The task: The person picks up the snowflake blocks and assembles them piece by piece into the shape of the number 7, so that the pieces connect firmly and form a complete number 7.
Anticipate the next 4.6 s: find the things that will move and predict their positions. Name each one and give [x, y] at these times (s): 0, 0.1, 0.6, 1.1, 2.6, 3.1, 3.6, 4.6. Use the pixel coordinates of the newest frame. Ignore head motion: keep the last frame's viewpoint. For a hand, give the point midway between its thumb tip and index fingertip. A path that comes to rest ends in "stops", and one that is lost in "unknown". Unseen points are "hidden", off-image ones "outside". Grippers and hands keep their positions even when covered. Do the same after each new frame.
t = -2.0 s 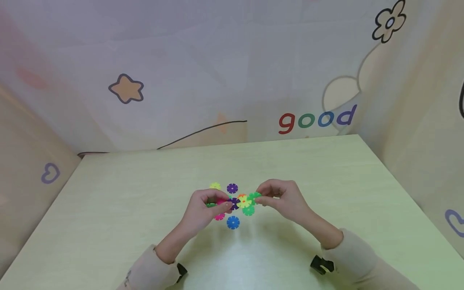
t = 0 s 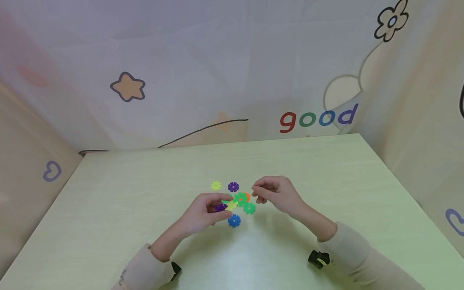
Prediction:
multicolored snowflake block assembly: [225, 207] [222, 207] [216, 209] [215, 210] [216, 209] [218, 209] stops
orange snowflake block: [246, 197] [246, 197] [246, 197] [246, 197] [248, 193] [252, 190] [256, 191] [252, 196]
left hand: [235, 203] [233, 203] [227, 206] [226, 206] [227, 205] [229, 205] stops

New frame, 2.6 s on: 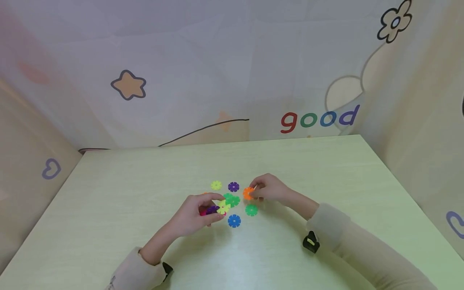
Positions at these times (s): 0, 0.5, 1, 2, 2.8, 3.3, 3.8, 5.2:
multicolored snowflake block assembly: [217, 209] [219, 209] [220, 210] [222, 211] [223, 211] [223, 211] [223, 211] [227, 213]
left hand: [228, 205] [229, 206] [230, 205] [233, 206] [234, 206] [234, 207] [235, 207] [238, 198]

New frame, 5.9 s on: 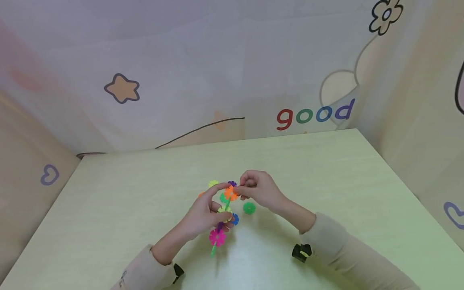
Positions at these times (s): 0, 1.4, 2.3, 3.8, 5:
multicolored snowflake block assembly: [223, 221] [209, 215] [213, 215] [219, 220] [224, 220]
orange snowflake block: [231, 193] [211, 185] [214, 184] [222, 189] [227, 189]
green snowflake block: [249, 208] [249, 208] [251, 209] [247, 196] [241, 189]
left hand: [234, 196] [217, 188] [220, 186] [229, 190] [233, 191]
right hand: [239, 185] [249, 204] [253, 205] [250, 193] [243, 189]

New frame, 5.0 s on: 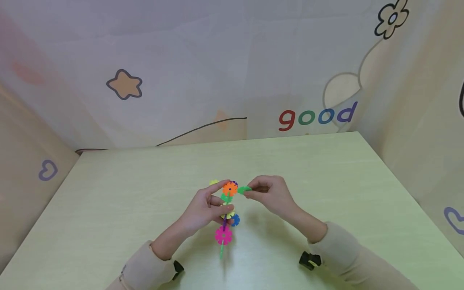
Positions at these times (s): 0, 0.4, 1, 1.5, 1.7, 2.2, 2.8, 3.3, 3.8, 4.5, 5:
multicolored snowflake block assembly: [225, 221] [228, 223] [228, 224] [224, 223] [220, 222] [213, 219] [204, 213] stops
orange snowflake block: [230, 189] [230, 191] [230, 192] [227, 191] [224, 191] [215, 187] [206, 184] stops
green snowflake block: [244, 190] [243, 191] [242, 192] [238, 191] [235, 190] [226, 187] [217, 183] stops
blue snowflake block: [236, 220] [236, 220] [236, 220] [236, 220] [236, 220] [236, 220] [236, 220] [236, 220] [237, 220] [242, 216] [243, 212]
left hand: [235, 191] [235, 193] [236, 193] [232, 193] [229, 192] [221, 189] [213, 184] stops
right hand: [246, 190] [244, 191] [242, 191] [243, 190] [244, 191] [241, 201] [236, 210] [234, 213] [238, 216] [242, 211] [243, 207]

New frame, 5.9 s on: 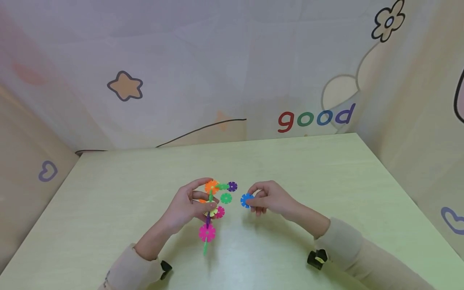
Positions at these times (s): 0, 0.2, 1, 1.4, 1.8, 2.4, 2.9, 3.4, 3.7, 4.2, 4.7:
multicolored snowflake block assembly: [210, 217] [211, 220] [214, 224] [218, 226] [218, 224] [218, 223] [213, 221] [207, 220] [206, 220] [203, 218] [202, 219]
orange snowflake block: [212, 188] [214, 190] [217, 194] [219, 195] [219, 194] [218, 193] [214, 191] [207, 189] stops
green snowflake block: [223, 187] [225, 189] [229, 193] [230, 194] [230, 193] [228, 191] [223, 190] [217, 188] stops
blue snowflake block: [247, 201] [246, 197] [243, 193] [241, 194] [240, 193] [238, 190] [233, 189] [228, 188] [227, 188] stops
left hand: [219, 189] [221, 191] [224, 195] [227, 197] [226, 195] [225, 194] [221, 193] [215, 191] [215, 191] stops
right hand: [247, 196] [247, 194] [244, 190] [241, 189] [240, 187] [238, 185] [243, 182] [242, 175] [240, 173] [237, 177] [233, 182]

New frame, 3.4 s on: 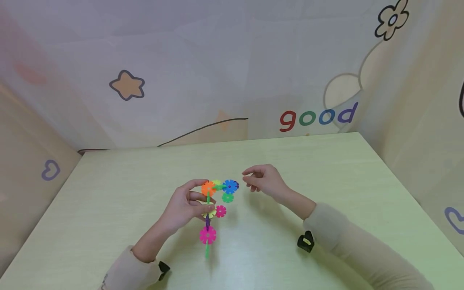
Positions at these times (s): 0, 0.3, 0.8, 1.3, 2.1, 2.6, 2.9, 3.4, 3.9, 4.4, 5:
purple snowflake block: [237, 185] [237, 185] [237, 185] [237, 185] [235, 183] [242, 179] [245, 178] [249, 178] [250, 182] [247, 184] [244, 186]
right hand: [244, 175] [241, 172] [238, 177] [235, 181] [239, 180] [245, 177] [248, 176] [252, 177] [253, 181] [250, 183] [245, 186]

